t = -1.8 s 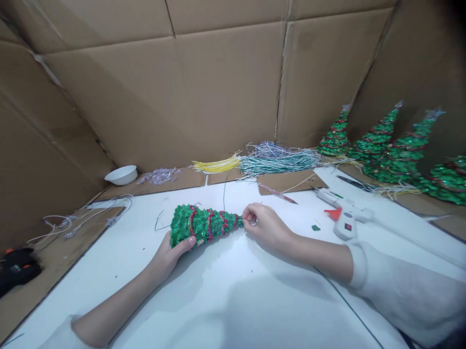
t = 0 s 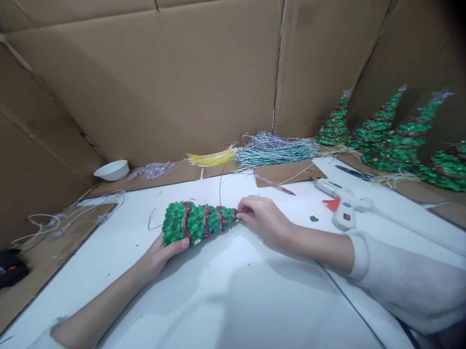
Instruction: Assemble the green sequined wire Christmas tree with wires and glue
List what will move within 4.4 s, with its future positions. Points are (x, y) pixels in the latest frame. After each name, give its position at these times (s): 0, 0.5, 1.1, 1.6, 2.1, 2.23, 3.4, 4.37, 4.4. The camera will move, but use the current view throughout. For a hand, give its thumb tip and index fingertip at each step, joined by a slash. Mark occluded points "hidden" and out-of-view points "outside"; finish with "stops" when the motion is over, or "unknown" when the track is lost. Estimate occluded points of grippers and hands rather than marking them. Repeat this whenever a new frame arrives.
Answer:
thin green and white wire: (349, 302) (341, 295) (349, 291) (352, 285) hidden hidden (325, 275) (309, 270) (309, 270)
left hand: (186, 238)/(193, 229) (184, 237)/(194, 226) (184, 237)/(192, 228) (184, 239)/(193, 228) (185, 240)/(192, 236) (186, 240)/(193, 235) (189, 239)/(191, 235) (190, 248)/(195, 242) (190, 248)/(196, 242)
right hand: (240, 215)/(240, 217) (251, 213)/(242, 214) (244, 216)/(246, 219) (246, 214)/(245, 211) (244, 217)/(248, 221) (242, 217)/(246, 221) (251, 215)/(249, 220) stops

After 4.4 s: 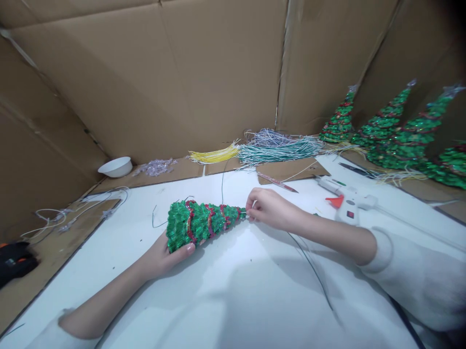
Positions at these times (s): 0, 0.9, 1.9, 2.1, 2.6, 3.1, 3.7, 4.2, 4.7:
thin green and white wire: (312, 267) hidden (321, 254) (326, 261) (316, 257) (309, 259) hidden hidden hidden
right hand: (253, 211)/(251, 216) (246, 216)/(247, 217) (255, 213)/(253, 217) (252, 212)/(250, 217) (262, 216)/(259, 221) (256, 217)/(253, 224) (246, 210)/(250, 214) (254, 208)/(249, 212) (251, 216)/(251, 212)

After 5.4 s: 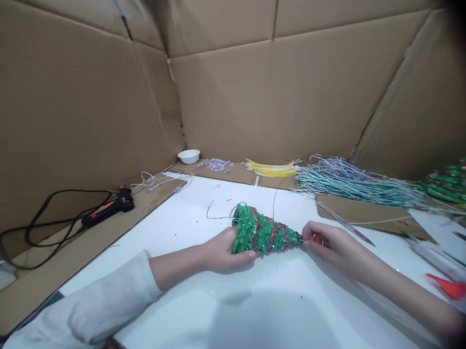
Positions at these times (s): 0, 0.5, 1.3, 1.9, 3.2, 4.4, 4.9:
thin green and white wire: hidden hidden hidden (299, 239) (240, 224) (242, 217) (242, 217)
left hand: (257, 256)/(259, 255) (235, 224)/(247, 247) (242, 244)/(248, 249) (240, 236)/(240, 239) (226, 225)/(232, 228) (233, 228)/(237, 232) (231, 222)/(236, 223)
right hand: (307, 240)/(310, 247) (303, 239)/(304, 236) (308, 237)/(305, 238) (305, 242)/(310, 245) (309, 245)/(313, 247) (308, 244)/(308, 243) (306, 243)/(306, 242)

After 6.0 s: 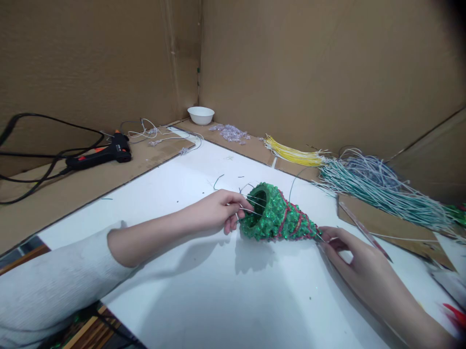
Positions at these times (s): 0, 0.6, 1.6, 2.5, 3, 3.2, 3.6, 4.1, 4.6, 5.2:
green sequined Christmas tree: (275, 214) (275, 214) (276, 218) (271, 215) (269, 215) (278, 218) (275, 216) (277, 211) (274, 205) (273, 203)
thin green and white wire: (252, 207) (251, 206) (249, 200) (247, 166) (254, 170) (254, 170) (264, 171) (272, 162) (273, 161) (263, 148)
left hand: (242, 207)/(251, 215) (243, 214)/(247, 216) (245, 203)/(245, 213) (227, 166)/(232, 167) (237, 172)/(247, 173) (247, 188)/(252, 183) (258, 183)/(257, 183) (273, 179)/(267, 173) (270, 172)/(265, 171) (252, 172)/(259, 152)
right hand: (324, 245)/(321, 241) (325, 245)/(323, 240) (326, 244)/(330, 244) (341, 245)/(329, 242) (341, 246)/(332, 246) (337, 244)/(331, 247) (333, 244)/(327, 248) (327, 240)/(316, 243) (324, 236)/(319, 238) (319, 238)/(313, 238)

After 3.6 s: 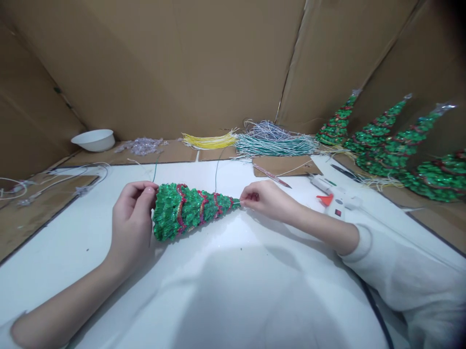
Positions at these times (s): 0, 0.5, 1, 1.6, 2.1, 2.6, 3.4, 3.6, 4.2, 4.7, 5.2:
green sequined Christmas tree: (188, 208) (186, 204) (187, 200) (186, 197) (185, 198) (186, 197) (189, 197) (191, 197) (187, 200) (188, 199) (190, 194)
white hot glue gun: (336, 196) (336, 196) (336, 196) (336, 196) (336, 196) (336, 196) (336, 196) (336, 196) (335, 196) (325, 176) (291, 175)
thin green and white wire: (154, 176) (155, 166) (162, 163) (141, 157) (134, 159) (140, 156) (146, 154) (149, 155) (140, 154) (148, 150) (154, 151)
left hand: (155, 190)/(156, 189) (165, 179)/(157, 177) (168, 173)/(165, 174) (151, 182)/(146, 161) (147, 176)/(144, 167) (148, 176)/(146, 165) (150, 172)/(150, 165) (153, 172)/(155, 167) (149, 175)/(136, 160) (157, 169)/(170, 174) (167, 172)/(176, 167)
right hand: (245, 202)/(243, 208) (239, 202)/(235, 208) (238, 200)/(237, 204) (234, 204)/(237, 205) (244, 204)/(237, 206) (240, 203)/(236, 208) (237, 202)/(240, 202) (279, 189)/(301, 198) (329, 202)/(348, 217) (324, 195)/(327, 195) (289, 205)/(285, 186)

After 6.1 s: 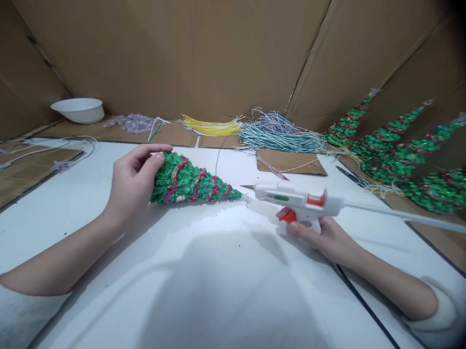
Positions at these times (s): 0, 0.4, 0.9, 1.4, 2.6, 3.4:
white hot glue gun: (300, 204) (271, 233) stops
right hand: (291, 223)/(281, 218) (276, 236)/(266, 226) (278, 232)/(269, 226) (278, 231)/(272, 228) (279, 229)/(277, 230) (280, 229)/(279, 229)

